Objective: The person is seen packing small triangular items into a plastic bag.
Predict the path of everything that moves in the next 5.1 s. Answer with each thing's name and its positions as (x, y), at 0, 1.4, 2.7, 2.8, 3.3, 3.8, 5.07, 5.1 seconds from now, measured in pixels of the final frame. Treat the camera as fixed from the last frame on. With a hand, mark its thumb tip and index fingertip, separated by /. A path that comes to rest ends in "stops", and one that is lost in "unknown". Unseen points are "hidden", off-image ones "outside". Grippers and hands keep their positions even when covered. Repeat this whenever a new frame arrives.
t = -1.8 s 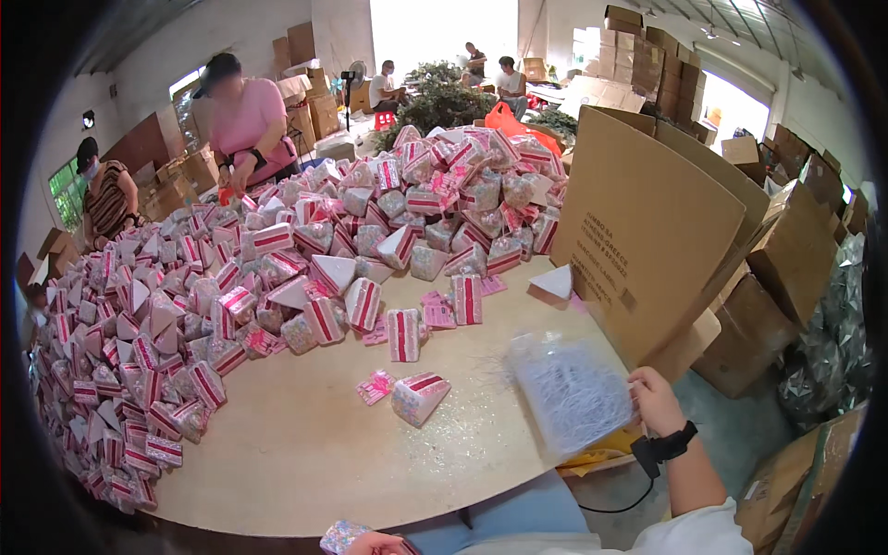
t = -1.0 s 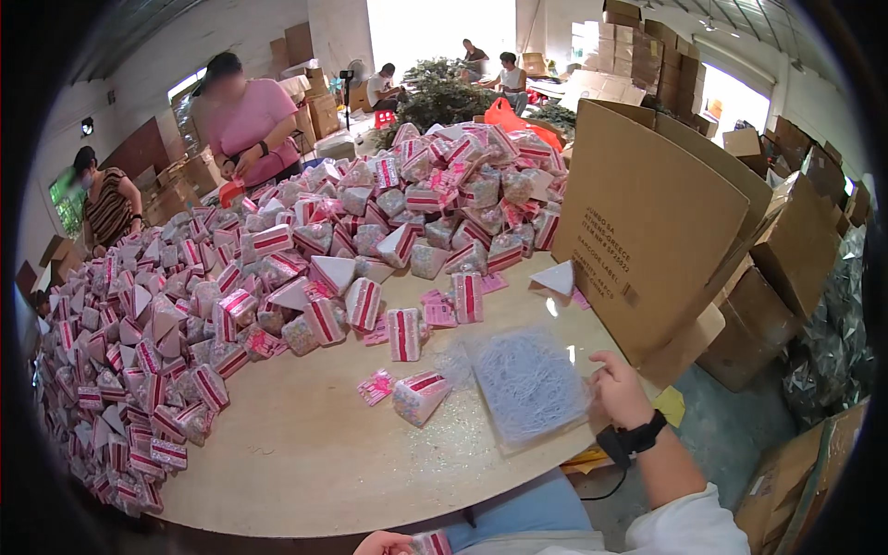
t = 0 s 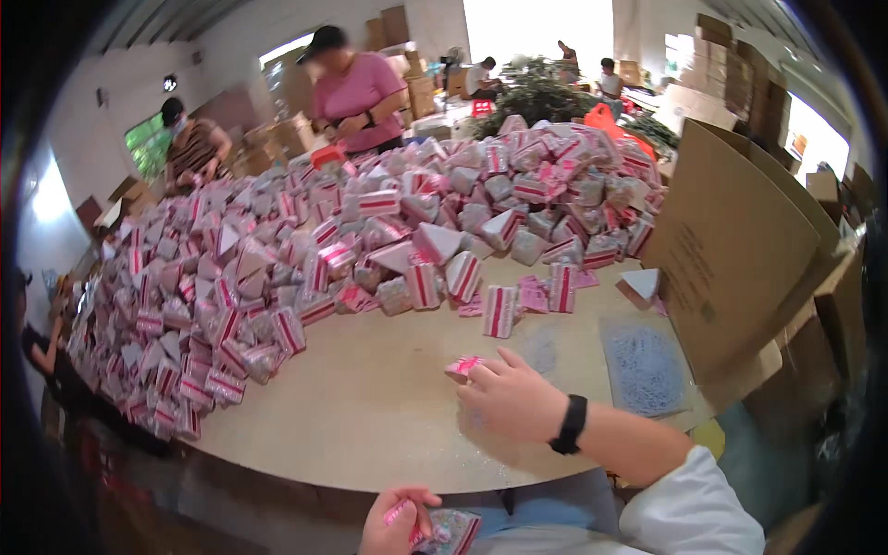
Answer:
bunch of cake-slice ornaments with pink tags: (444, 531) (465, 520) (438, 453) (449, 445) (483, 473) (504, 522) (481, 512) (481, 511)
pink-striped cake-slice ornament: (469, 377) (490, 504) (489, 515) (499, 527) (502, 547) hidden hidden hidden
left hand: (417, 506)/(428, 496) (477, 486)/(486, 468) (419, 507)/(450, 471) (422, 515)/(455, 472) (462, 531)/(501, 458) (542, 514)/(515, 438) (512, 518)/(514, 507) (514, 515)/(514, 506)
right hand: (484, 413)/(468, 390) (507, 552)/(495, 553) (493, 509)/(493, 499) (498, 516)/(498, 503) (485, 501)/(475, 486) (509, 500)/(500, 489) (517, 500)/(510, 482) (515, 497)/(510, 479)

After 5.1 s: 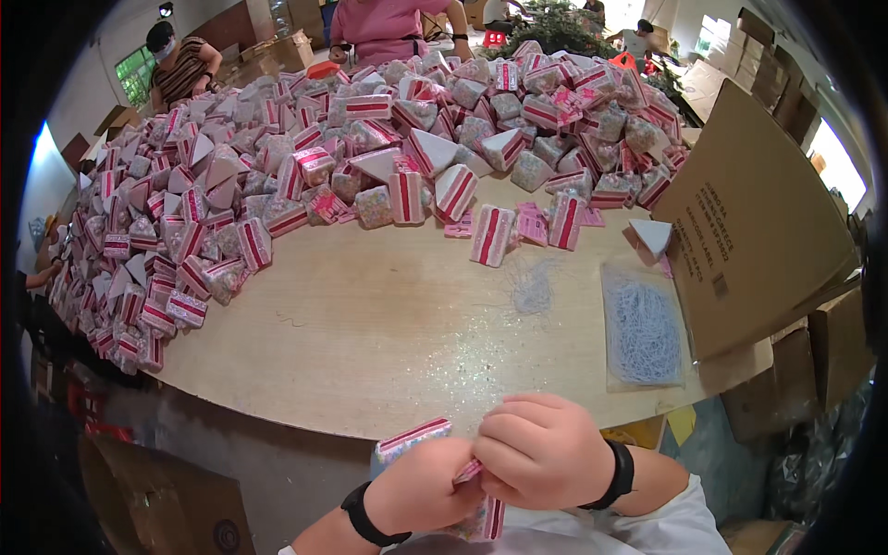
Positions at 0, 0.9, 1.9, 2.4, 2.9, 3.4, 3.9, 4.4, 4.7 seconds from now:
bunch of cake-slice ornaments with pink tags: (447, 479) (421, 484) (381, 485) (382, 476) (430, 469) (447, 475) (453, 481) (455, 481) (447, 484)
pink-striped cake-slice ornament: (491, 236) hidden (424, 413) (493, 528) (476, 511) (504, 513) (500, 518) hidden hidden
left hand: (485, 484)/(485, 474) (406, 468)/(419, 478) (347, 450)/(360, 457) (348, 481)/(380, 435) (425, 496)/(455, 441) (471, 500)/(478, 448) (473, 491)/(489, 475) (478, 501)/(499, 485) (433, 478)/(442, 487)
right hand: (488, 467)/(484, 447) (459, 252)/(468, 227) (433, 352)/(445, 344) (444, 503)/(421, 508) (474, 477)/(459, 465) (466, 472)/(458, 460) (478, 476)/(474, 454) (469, 487)/(466, 477) (469, 314)/(483, 312)

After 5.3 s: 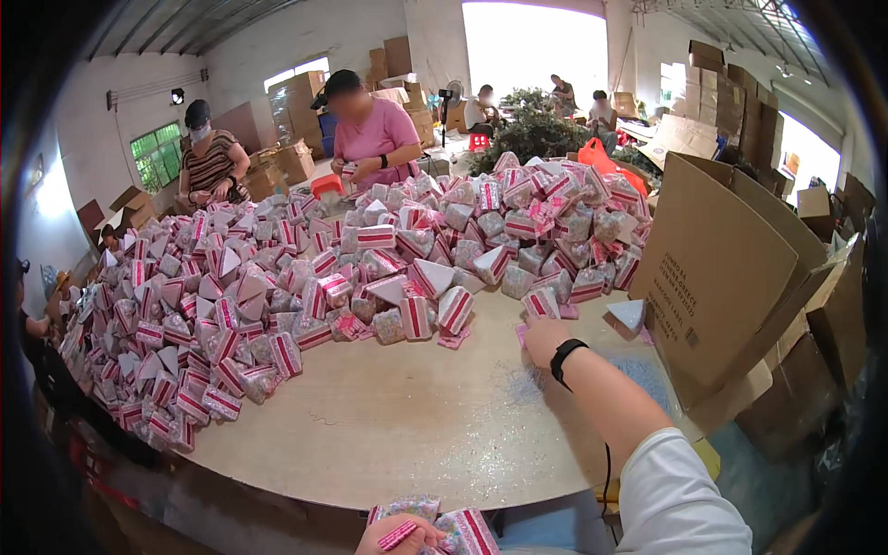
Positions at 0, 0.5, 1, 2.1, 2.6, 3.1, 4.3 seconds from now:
bunch of cake-slice ornaments with pink tags: (437, 531) (418, 533) (418, 500) (406, 515) (417, 526) (429, 506) (441, 475)
pink-striped cake-slice ornament: (541, 305) (532, 311) (514, 533) hidden hidden hidden hidden
pink-striped cake-slice ornament: (555, 283) (555, 283) (555, 283) (555, 283) (550, 299) (517, 424) (421, 464)
left hand: (427, 528)/(439, 541) (407, 530)/(415, 540) (434, 521)/(447, 487) (384, 528)/(396, 529) (396, 536)/(403, 531) (402, 488)/(408, 481) (399, 432)/(426, 440)
right hand: (529, 339)/(530, 336) (544, 302)/(544, 302) (448, 511)/(443, 497) (548, 341)/(547, 335) (557, 334)/(563, 328) (533, 351)/(539, 359) (501, 458)/(502, 434)

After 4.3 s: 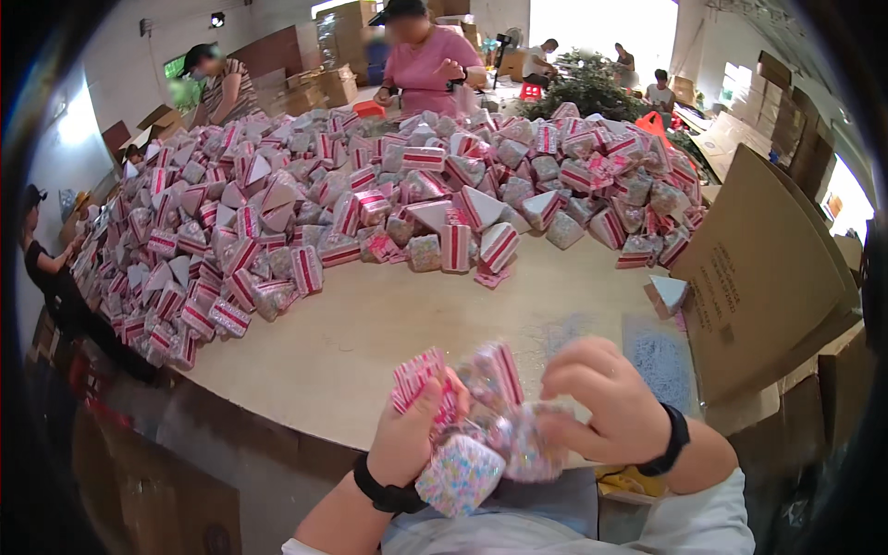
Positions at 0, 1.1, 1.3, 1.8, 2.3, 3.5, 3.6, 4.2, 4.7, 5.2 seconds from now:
bunch of cake-slice ornaments with pink tags: (472, 430) (452, 399) (455, 404) (457, 406) (463, 413) (467, 450) (473, 450) (477, 443) (488, 440) (486, 443)
left hand: (431, 373)/(458, 386) (390, 388)/(413, 383) (394, 387)/(413, 382) (403, 385)/(413, 376) (447, 413)/(448, 391) (505, 481)/(502, 454) (509, 491)/(506, 459) (500, 464)/(503, 435) stops
right hand: (543, 421)/(551, 394) (499, 456)/(493, 478) (535, 435)/(522, 451) (648, 387)/(624, 389) (683, 363)/(680, 361) (499, 460)/(494, 441) (504, 469)/(496, 444) (518, 450)/(507, 417) (523, 461)/(520, 442) (528, 462)/(518, 443)

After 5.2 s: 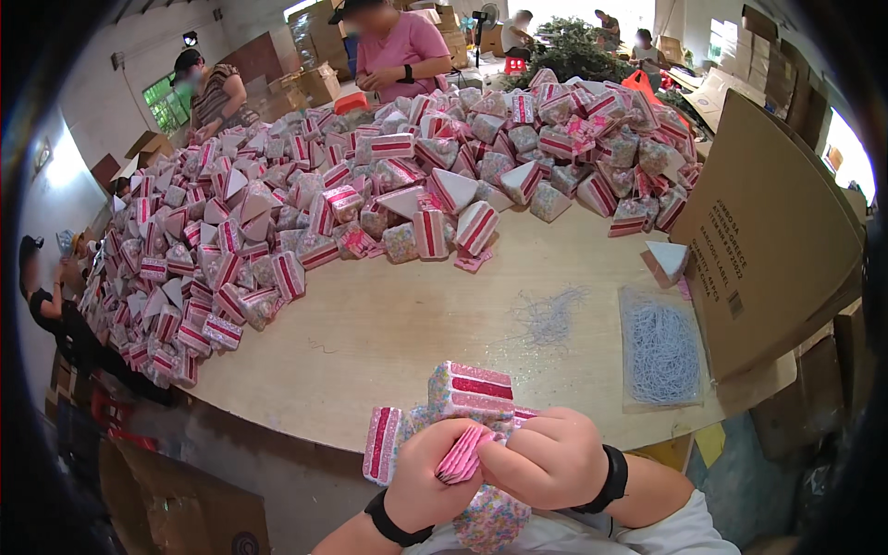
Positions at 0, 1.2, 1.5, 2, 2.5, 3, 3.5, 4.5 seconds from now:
bunch of cake-slice ornaments with pink tags: (458, 444) (470, 457) (466, 460) (461, 457) (468, 457) (472, 455) (484, 452) (457, 382)
left hand: (485, 463)/(481, 432) (473, 451)/(484, 433) (471, 449)/(479, 435) (474, 441)/(481, 418) (479, 454)/(493, 432) (499, 491)/(527, 448) (495, 480)/(515, 453) (386, 331)/(393, 341)
right hand: (502, 465)/(486, 446) (480, 468)/(439, 405) (481, 466)/(436, 399) (484, 452)/(451, 386) (489, 455)/(451, 396) (507, 483)/(478, 473) (518, 487)/(499, 485) (481, 378)/(418, 350)

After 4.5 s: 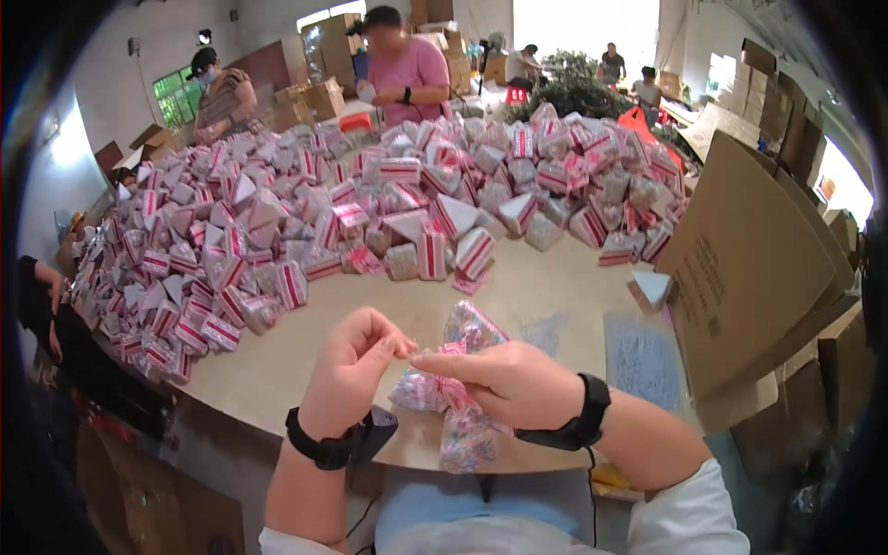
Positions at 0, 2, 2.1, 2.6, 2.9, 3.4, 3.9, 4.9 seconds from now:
bunch of cake-slice ornaments with pink tags: (455, 388) (441, 387) (445, 387) (446, 386) (448, 386) (420, 368) stops
thin pale tag string: (412, 355) (478, 381) (483, 380) (526, 379) (532, 376) (517, 371) (530, 391) (521, 399)
left hand: (393, 339)/(399, 348) (435, 382)/(443, 376) (430, 379)/(436, 375) (422, 378)/(427, 373) (418, 377)/(428, 370) (465, 344)/(473, 315) (516, 395)/(524, 386) (503, 398)/(508, 389)
right hand: (476, 386)/(422, 357) (499, 393)/(496, 387) (510, 386)/(506, 387) (536, 382)/(531, 381) (538, 379)/(533, 380) (537, 374)/(542, 371) (541, 400)/(544, 393) (531, 406)/(534, 399)

